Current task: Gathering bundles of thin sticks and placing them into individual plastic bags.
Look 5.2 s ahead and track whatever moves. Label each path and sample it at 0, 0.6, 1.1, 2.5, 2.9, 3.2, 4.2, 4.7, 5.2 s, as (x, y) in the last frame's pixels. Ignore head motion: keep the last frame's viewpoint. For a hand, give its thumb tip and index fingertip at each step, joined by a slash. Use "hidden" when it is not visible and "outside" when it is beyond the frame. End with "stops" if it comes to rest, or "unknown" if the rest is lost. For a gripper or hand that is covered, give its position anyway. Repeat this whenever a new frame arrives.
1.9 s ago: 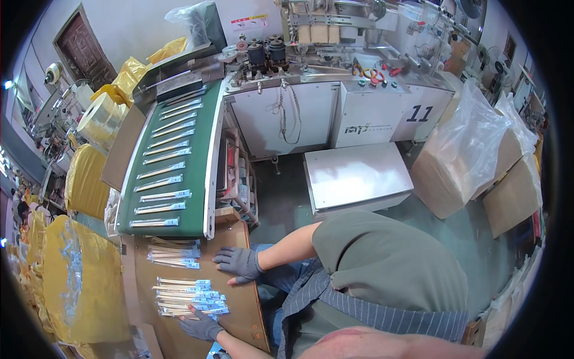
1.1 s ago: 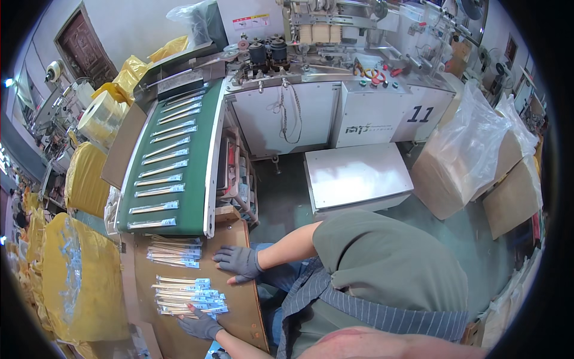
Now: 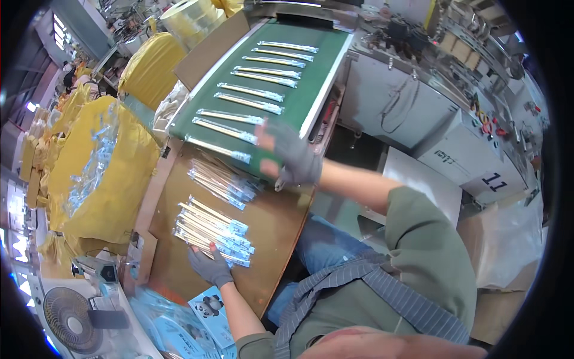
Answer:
bundle of wrapped chopsticks: (213, 232) (213, 232) (220, 221) (301, 297) (302, 296) (300, 299) (303, 292) (274, 298) (242, 343)
blue panda-print plastic bag: (197, 325) (197, 325) (197, 325) (203, 324) (201, 322) (202, 320) (210, 309) (263, 306) (238, 345)
left hand: (211, 245)/(192, 245) (211, 248)/(194, 247) (181, 229)/(195, 218) (239, 311)/(228, 313) (223, 314)/(222, 320) (224, 306)/(220, 309) (266, 300)/(253, 295) (244, 314)/(239, 304) (260, 322)/(232, 308)
right hand: (268, 178)/(262, 156) (228, 150)/(229, 123) (193, 206)/(208, 190) (255, 288)/(257, 288) (255, 288)/(256, 288) (250, 296)/(240, 296) (244, 282)/(239, 285) (257, 269)/(254, 261) outside

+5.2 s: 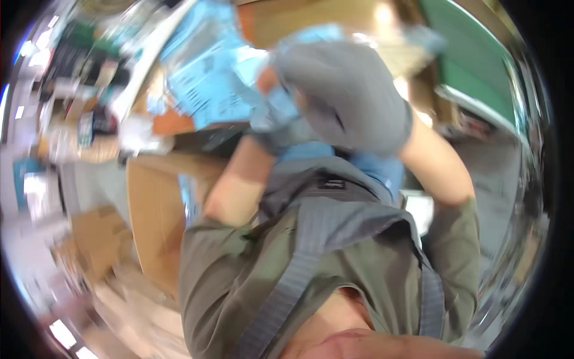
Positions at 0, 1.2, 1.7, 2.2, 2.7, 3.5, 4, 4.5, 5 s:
blue panda-print plastic bag: (282, 99) (199, 188) hidden hidden hidden hidden hidden hidden hidden
bundle of wrapped chopsticks: hidden (525, 106) (525, 106) (525, 106) (525, 106) (525, 106) (525, 106) (384, 39) (375, 41)
blue panda-print plastic bag: (229, 76) (280, 73) (288, 75) (332, 93) (328, 87) (326, 79) (252, 39) (257, 46) (257, 46)
left hand: (311, 117)/(312, 80) (308, 95)/(301, 86) (313, 87)/(307, 80) (337, 87)/(327, 88) (344, 74)/(337, 75) (342, 75)/(367, 57) (265, 54)/(272, 41) (357, 41)/(341, 30) (357, 45)/(336, 28)
right hand: (306, 93)/(275, 81) (331, 164)/(328, 147) (366, 134)/(362, 122) (359, 83)/(355, 89) (358, 103)/(361, 94) (340, 32)/(317, 24) (285, 74)/(281, 67) (376, 36)/(389, 33) (386, 107)/(400, 94)

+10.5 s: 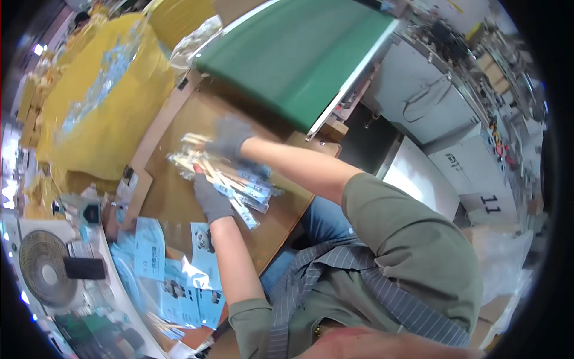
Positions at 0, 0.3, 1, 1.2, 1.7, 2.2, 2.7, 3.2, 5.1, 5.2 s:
bundle of wrapped chopsticks: (224, 177) (219, 176) (209, 173) (225, 187) (256, 217) (309, 270) (308, 276) (308, 280) (230, 289) (236, 302)
blue panda-print plastic bag: (178, 253) (178, 253) (178, 253) (178, 253) (178, 253) (182, 253) (183, 249) (204, 245) (228, 224) (230, 239)
left hand: (194, 164)/(206, 154) (196, 163)/(202, 158) (238, 192)/(209, 168) (249, 194)/(232, 175) (277, 224)/(260, 202) (230, 269)/(208, 258) (237, 270)/(220, 261) (243, 274)/(238, 272) (154, 258)/(182, 258) (164, 264)/(197, 263)
right hand: (201, 149)/(218, 119) (208, 172)/(219, 160) (232, 194)/(200, 153) (232, 215)/(205, 160) (253, 248)/(220, 184) (269, 242)/(266, 245) (265, 249)/(262, 252) (266, 254)/(256, 258) (203, 200)/(195, 200) (201, 224)/(190, 224)

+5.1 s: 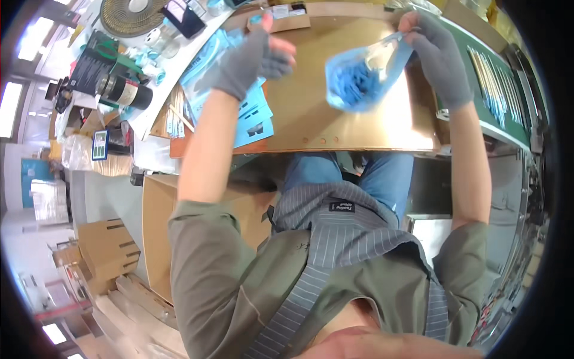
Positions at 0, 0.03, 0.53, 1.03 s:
bundle of wrapped chopsticks: (356, 83) (355, 89) (172, 171) (201, 220)
blue panda-print plastic bag: (366, 76) (360, 82) (164, 205) (190, 219)
left hand: (291, 38)/(299, 65) (287, 51)/(303, 80) (146, 204)/(166, 185) (204, 226)/(185, 222)
right hand: (399, 35)/(394, 30) (389, 37)/(383, 31) (254, 181)/(207, 147) (301, 113)/(288, 82)

